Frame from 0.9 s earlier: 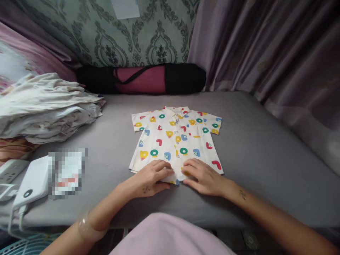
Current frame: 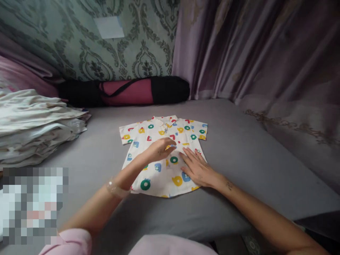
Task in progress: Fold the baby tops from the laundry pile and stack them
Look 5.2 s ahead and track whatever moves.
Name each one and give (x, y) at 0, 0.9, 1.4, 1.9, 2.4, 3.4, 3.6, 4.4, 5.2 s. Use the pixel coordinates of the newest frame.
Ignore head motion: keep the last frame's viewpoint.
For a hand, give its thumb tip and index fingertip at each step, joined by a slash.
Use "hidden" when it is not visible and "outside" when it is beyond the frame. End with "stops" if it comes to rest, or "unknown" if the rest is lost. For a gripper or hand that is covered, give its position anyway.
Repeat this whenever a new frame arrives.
white baby shirt with colorful letters: (165, 154) (160, 151) (162, 155) (159, 157) (159, 159) (160, 159) (160, 158) (157, 153) (157, 153)
left hand: (175, 147)/(177, 147) (209, 128)/(205, 125) (187, 113)/(185, 115) (171, 116)/(168, 117) (168, 123)/(168, 118) (162, 118)/(163, 116) (160, 113)/(161, 112) (171, 90)/(173, 92) (164, 106)/(167, 106)
right hand: (183, 164)/(180, 152) (207, 168)/(209, 175) (203, 172)/(203, 173) (199, 184)/(187, 175) (192, 153)/(188, 154) (165, 129)/(167, 122) (165, 129)/(166, 123) (176, 181)/(171, 162) (167, 229)/(157, 205)

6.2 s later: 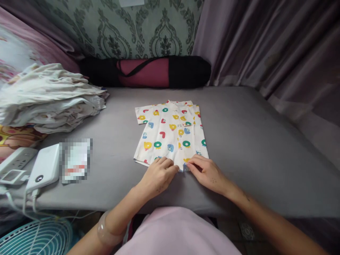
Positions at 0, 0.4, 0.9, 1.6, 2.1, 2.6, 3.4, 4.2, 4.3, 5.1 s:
white baby shirt with colorful letters: (172, 135) (172, 134) (171, 133) (171, 133) (170, 132) (172, 135) (184, 138) stops
left hand: (176, 172)/(179, 171) (180, 179)/(183, 179) (151, 160)/(153, 149) (160, 158)/(159, 148) (142, 152)/(137, 148) (142, 151)/(141, 154) (164, 158)/(170, 155) (166, 159)/(172, 156) (167, 159)/(172, 157) (173, 165)/(173, 151)
right hand: (189, 164)/(186, 169) (186, 165)/(181, 163) (158, 147)/(155, 133) (150, 115)/(150, 115) (136, 112)/(139, 108) (148, 101)/(147, 102) (181, 106)/(182, 106) (188, 106)/(188, 103) (181, 105)/(178, 103) (163, 107)/(165, 101)

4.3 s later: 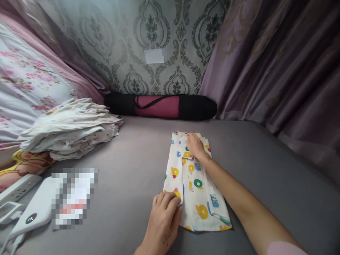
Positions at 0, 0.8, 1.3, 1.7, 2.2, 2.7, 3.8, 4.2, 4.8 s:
left hand: (177, 206)/(183, 202) (183, 213)/(183, 193) (183, 213)/(185, 195) (181, 213)/(183, 196) (180, 214)/(180, 210) (181, 211)/(180, 208) (180, 210)/(180, 190) (161, 200)/(167, 191) (159, 196)/(167, 189)
right hand: (190, 139)/(187, 136) (173, 139)/(174, 132) (180, 137)/(182, 129) (187, 139)/(190, 134) (172, 160)/(172, 150) (170, 182)/(166, 168) (205, 205)/(201, 184) (231, 214)/(221, 206) (226, 209)/(226, 210)

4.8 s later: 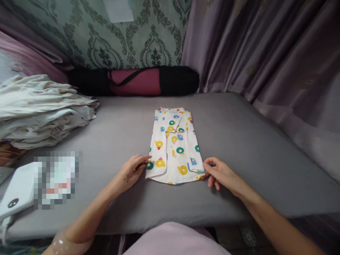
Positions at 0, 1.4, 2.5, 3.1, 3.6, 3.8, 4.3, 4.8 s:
white baby shirt with colorful letters: (174, 145) (174, 130) stops
left hand: (144, 164)/(152, 158) (154, 137)/(155, 142) (170, 141)/(171, 134) (158, 145)/(157, 134) (156, 143)/(155, 134) (155, 142)/(154, 134) (150, 138)/(150, 131) (159, 149)/(158, 135)
right hand: (202, 164)/(203, 166) (198, 137)/(193, 139) (177, 144)/(172, 134) (181, 143)/(175, 133) (167, 139)/(162, 131) (167, 143)/(163, 133) (152, 143)/(150, 133) (168, 144)/(164, 135)

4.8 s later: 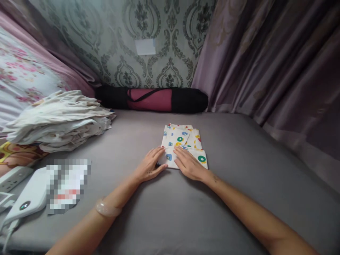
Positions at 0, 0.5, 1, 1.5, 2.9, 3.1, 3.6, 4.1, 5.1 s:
left hand: (166, 166)/(166, 151) (167, 166)/(169, 164) (156, 160)/(168, 153) (159, 152)/(169, 149) (161, 145)/(162, 145) (160, 145)/(160, 143) (163, 153)/(162, 146) (158, 156)/(161, 152) (152, 154)/(156, 151)
right hand: (175, 162)/(172, 152) (202, 170)/(196, 165) (206, 161)/(199, 151) (205, 159)/(195, 151) (200, 147)/(202, 145) (202, 148)/(203, 145) (185, 147)/(184, 138) (181, 149)/(182, 141) (156, 150)/(158, 141)

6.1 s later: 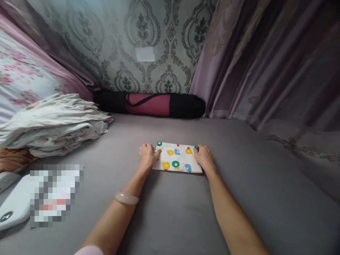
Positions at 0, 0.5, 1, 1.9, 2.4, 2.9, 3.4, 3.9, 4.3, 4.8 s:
left hand: (160, 150)/(154, 149) (160, 152)/(157, 152) (164, 149)/(161, 143) (150, 149)/(154, 148) (149, 153)/(152, 151) (148, 152)/(150, 150) (144, 153)/(149, 151) (154, 153)/(152, 155) (159, 155)/(155, 156) (161, 153)/(158, 152)

